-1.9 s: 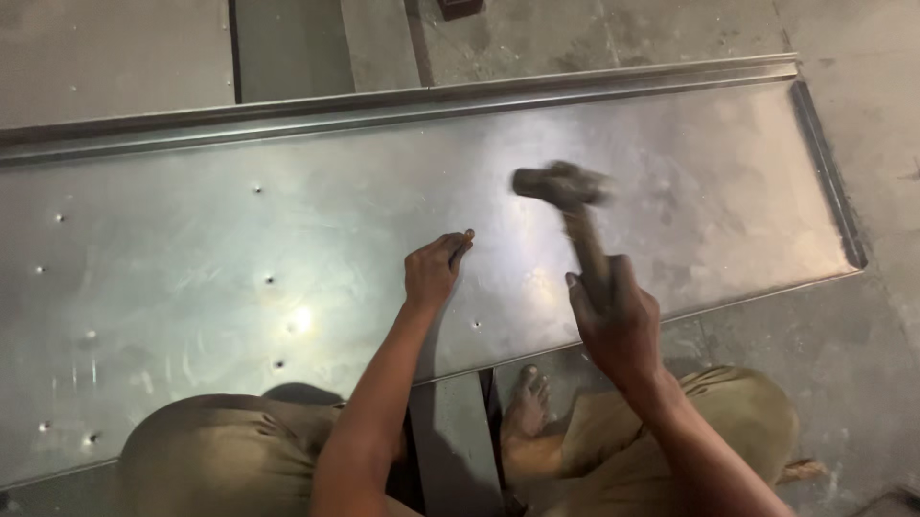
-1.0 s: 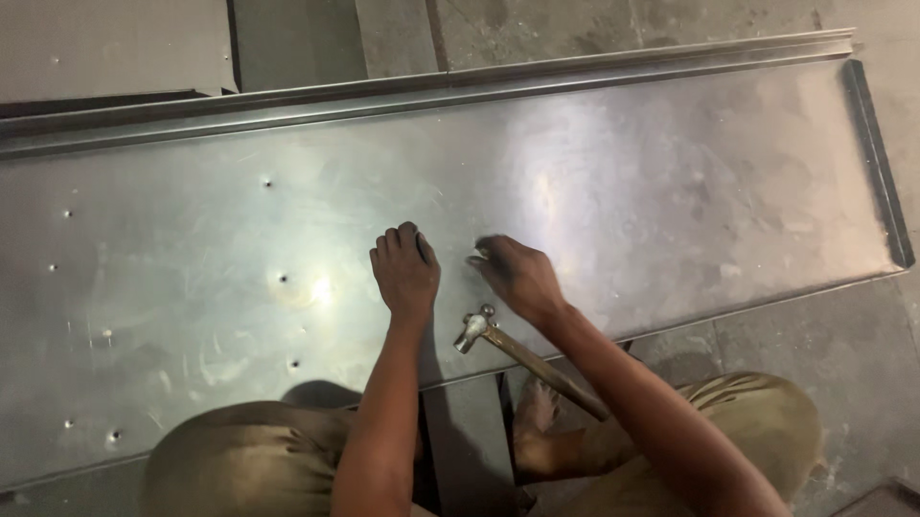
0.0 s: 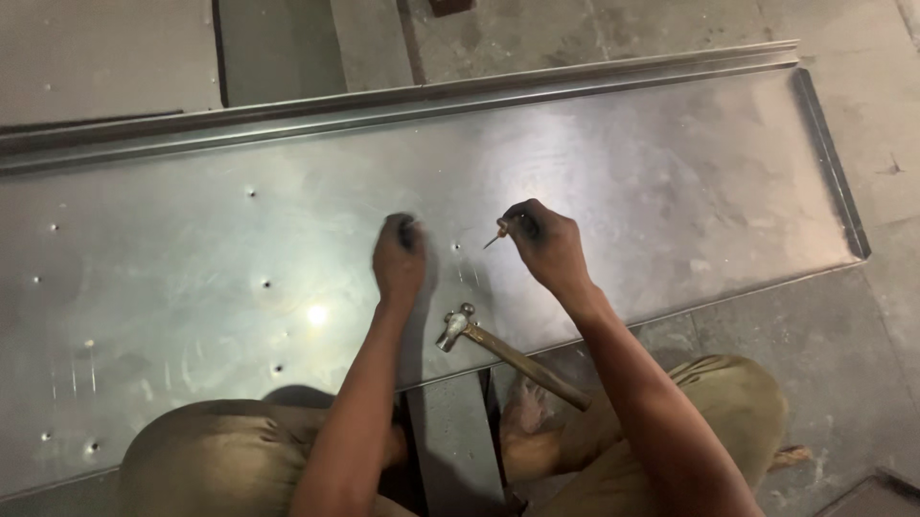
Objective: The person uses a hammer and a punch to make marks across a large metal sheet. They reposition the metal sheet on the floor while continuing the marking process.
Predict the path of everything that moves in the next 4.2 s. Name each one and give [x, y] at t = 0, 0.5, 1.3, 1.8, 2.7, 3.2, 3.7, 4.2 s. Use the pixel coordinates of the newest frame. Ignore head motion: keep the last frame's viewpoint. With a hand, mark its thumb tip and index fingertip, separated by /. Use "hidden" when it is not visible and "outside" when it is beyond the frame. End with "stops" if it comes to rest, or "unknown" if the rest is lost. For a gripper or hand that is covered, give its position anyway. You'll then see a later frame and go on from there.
ball-peen hammer with wooden handle: [515, 359] [450, 346] [486, 104] [549, 128] [441, 316] stops
small orange-handled punch: [499, 234] [387, 165] [392, 155] [390, 153] [381, 154] [382, 153] [371, 149] [298, 122]
left hand: [422, 233]/[413, 222] [393, 169]/[390, 169] [390, 167]/[389, 161] [389, 165]/[389, 163] [340, 177]/[337, 174] [346, 181]/[340, 184] [339, 184]/[333, 186] [329, 131]/[312, 125]
right hand: [502, 220]/[508, 215] [465, 368]/[475, 349] [464, 150]/[478, 133] [482, 129]/[496, 124] [443, 318]/[457, 323] [370, 137]/[373, 132] [373, 143]/[376, 139] [484, 288]/[474, 285]

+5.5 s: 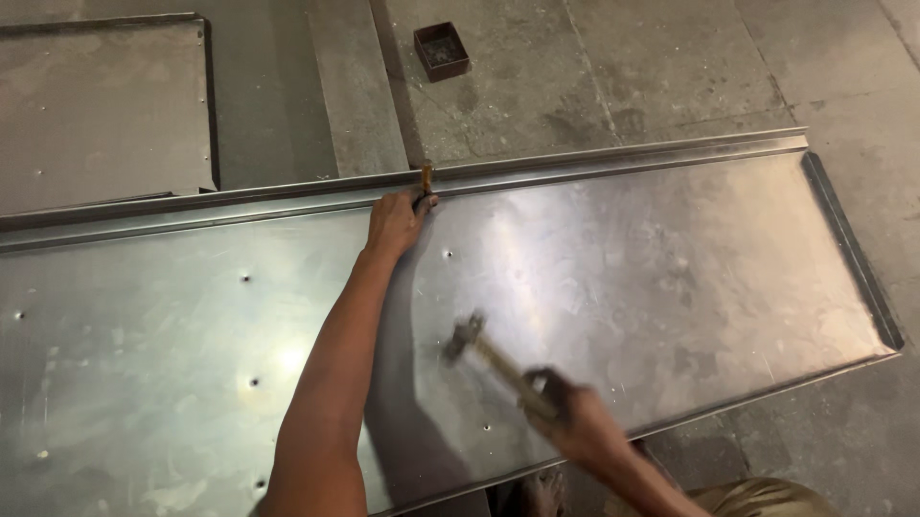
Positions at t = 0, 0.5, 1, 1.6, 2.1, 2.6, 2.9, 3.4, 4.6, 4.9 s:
ball-peen hammer with wooden handle: [510, 375] [490, 192] [497, 203] [522, 183] [554, 403] [543, 462] [536, 499] outside stops
small orange-handled punch: [427, 184] [439, 183] [443, 188] [436, 190] [434, 185] [451, 175] hidden hidden outside [377, 332]
long metal sheet with folded edges: [428, 342] [428, 342] [428, 342] [428, 342] [428, 342] [428, 342] [429, 332] [434, 316] [355, 310] [369, 312]
left hand: [438, 196]/[422, 200] [443, 198]/[432, 198] [448, 197]/[437, 194] [440, 200]/[429, 188] [447, 186]/[432, 177] [452, 176]/[440, 177] [450, 133]/[432, 145] [256, 472]/[242, 459] [4, 453]/outside [383, 349]/[387, 331]
right hand: [528, 411]/[524, 386] [512, 225]/[526, 212] [519, 228]/[535, 235] [532, 242]/[551, 229] [590, 422]/[602, 420] [628, 430]/[626, 430] [763, 391]/[780, 416] [742, 371]/[727, 376] [581, 388]/[567, 385] [593, 413]/[583, 402]

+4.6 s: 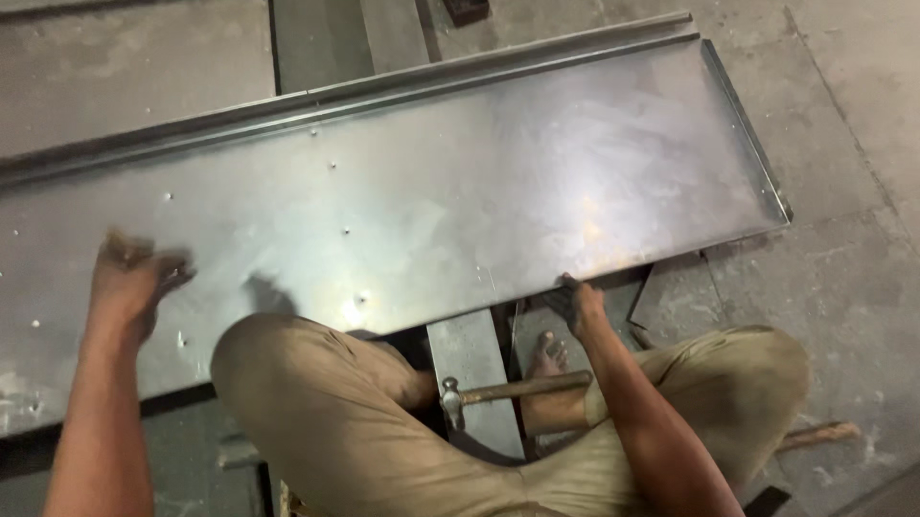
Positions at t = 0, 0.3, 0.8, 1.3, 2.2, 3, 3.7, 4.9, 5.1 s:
ball-peen hammer with wooden handle: [515, 391] [515, 391] [508, 398] [625, 257] [561, 291] [527, 374] [522, 383] stops
small orange-handled punch: [132, 246] [404, 198] [477, 261] [493, 268] [501, 275] [498, 280] [464, 277] [426, 209] [457, 194]
long metal sheet with folded edges: [388, 215] [398, 217] [412, 216] stops
left hand: [174, 259]/[154, 244] [408, 207]/[411, 197] [482, 269]/[482, 267] [499, 275]/[497, 274] [500, 282]/[498, 275] [462, 256]/[458, 253] [452, 257]/[445, 260] [444, 212]/[443, 214] [467, 204]/[467, 207]
right hand: [564, 273]/[554, 274] [572, 290]/[565, 285] [510, 387]/[528, 382] [629, 317]/[654, 311] [590, 324]/[592, 302] [547, 400]/[545, 389] [470, 275]/[474, 268] [539, 321]/[539, 308] [527, 371]/[536, 351]

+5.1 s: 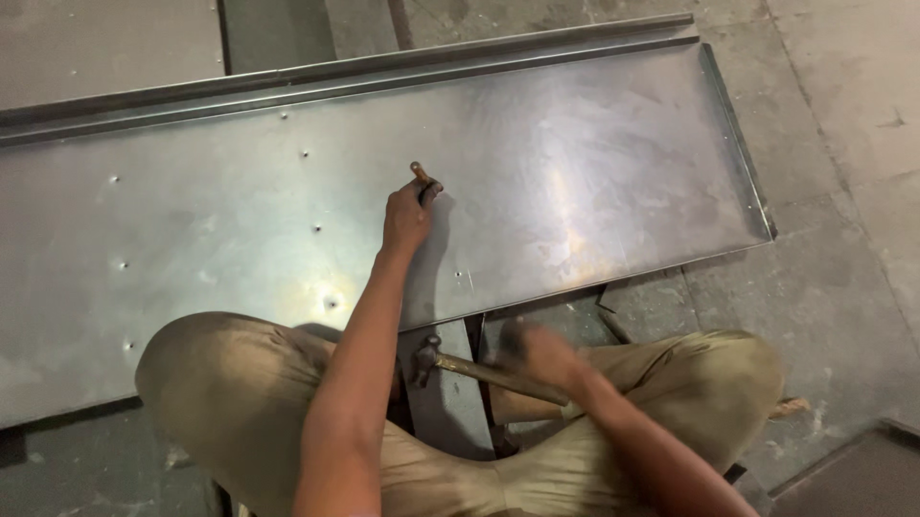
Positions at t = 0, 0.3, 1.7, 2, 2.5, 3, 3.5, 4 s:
ball-peen hammer with wooden handle: [492, 376] [499, 337] [617, 115] [507, 230] [509, 295] [509, 295] [509, 295] [503, 288]
small orange-handled punch: [423, 177] [435, 172] [445, 184] [441, 186] [438, 183] [434, 196] [396, 99] [413, 95]
left hand: [434, 187]/[434, 191] [442, 189]/[442, 189] [448, 188]/[442, 186] [446, 191]/[443, 186] [393, 176]/[387, 179] [389, 176]/[383, 179] [418, 122]/[419, 122] [427, 109]/[427, 115]
right hand: [497, 361]/[507, 339] [515, 358]/[522, 347] [555, 183]/[572, 167] [521, 263]/[528, 255] [446, 201]/[445, 176] [432, 196]/[432, 188] [478, 208]/[490, 192] [516, 311]/[522, 302]

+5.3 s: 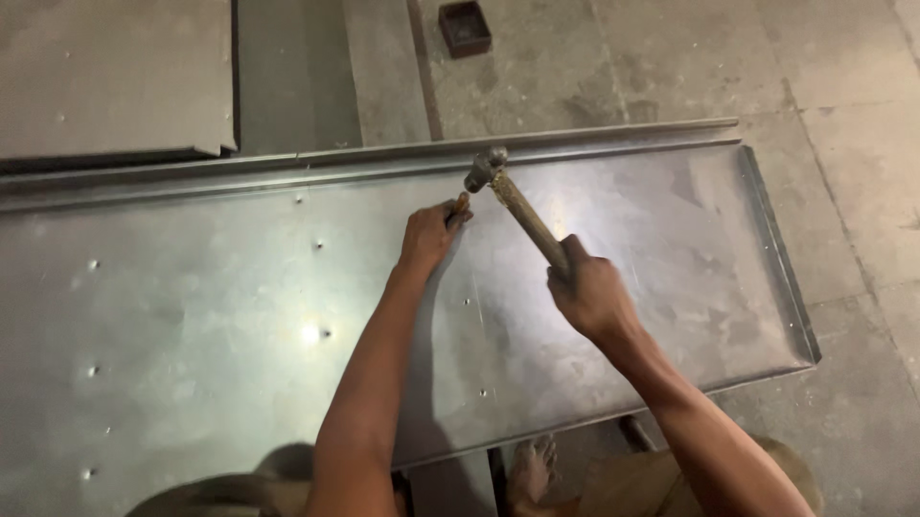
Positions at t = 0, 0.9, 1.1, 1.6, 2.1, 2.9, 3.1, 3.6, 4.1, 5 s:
ball-peen hammer with wooden handle: [529, 223] [520, 254] [537, 392] [525, 461] outside outside outside outside [549, 488] [573, 450]
small orange-handled punch: [461, 205] [456, 212] [461, 210] [459, 209] hidden hidden hidden [431, 325] [482, 366] [493, 386]
long metal sheet with folded edges: [395, 307] [395, 307] [395, 307] [395, 307] [404, 312] [303, 284] [303, 293] [324, 296] stops
left hand: [472, 209]/[467, 205] [441, 229]/[430, 189] [471, 202]/[459, 189] [460, 207]/[453, 202] [386, 196]/[368, 193] [15, 481]/outside outside [456, 322]/[437, 321] [492, 382]/[482, 378] [499, 388]/[494, 377]
right hand: [553, 265]/[565, 251] [532, 290]/[545, 280] [575, 421]/[576, 399] [600, 435]/[611, 446] [722, 373]/[702, 377] [522, 405]/[510, 407] [544, 390]/[531, 393] [550, 401]/[539, 401] outside/[578, 503] [606, 478]/[608, 451]

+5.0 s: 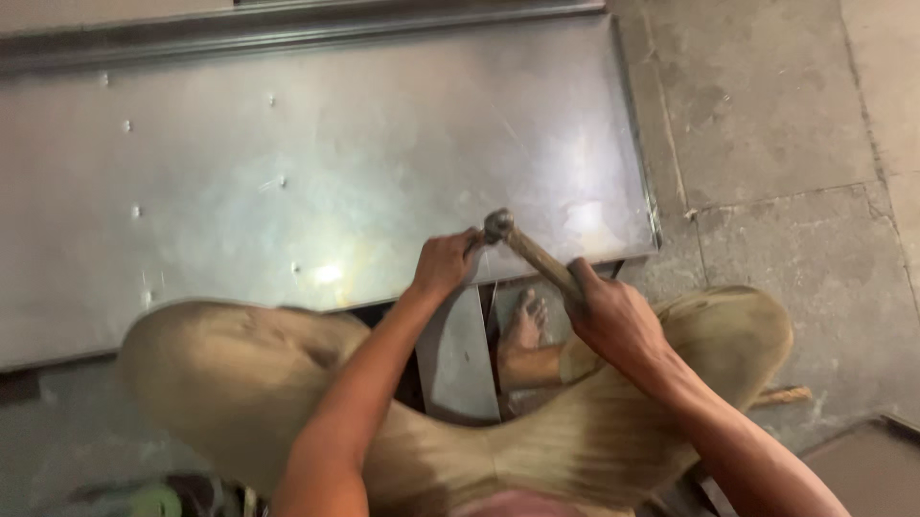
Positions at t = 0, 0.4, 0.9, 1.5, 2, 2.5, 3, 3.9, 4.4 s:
ball-peen hammer with wooden handle: [543, 263] [841, 316] [813, 314] [536, 274] [492, 348] [499, 345] [489, 336] [556, 123] [524, 162]
small orange-handled punch: [482, 237] [487, 234] [484, 238] [482, 243] [489, 228] [470, 234] [455, 142] [464, 150] [464, 160]
left hand: [486, 237]/[483, 231] [489, 239]/[482, 238] [490, 239]/[484, 238] [454, 232]/[460, 214] [486, 236]/[477, 233] [473, 237]/[472, 232] [464, 150]/[458, 153] [470, 160]/[462, 160] [470, 155]/[464, 151]
right hand: [573, 291]/[576, 267] [712, 276]/[751, 260] [656, 281]/[673, 289] [552, 301]/[561, 284] [509, 366]/[517, 351] [501, 297]/[509, 294] [510, 356]/[506, 325] [577, 184]/[593, 171] [546, 191]/[557, 182]

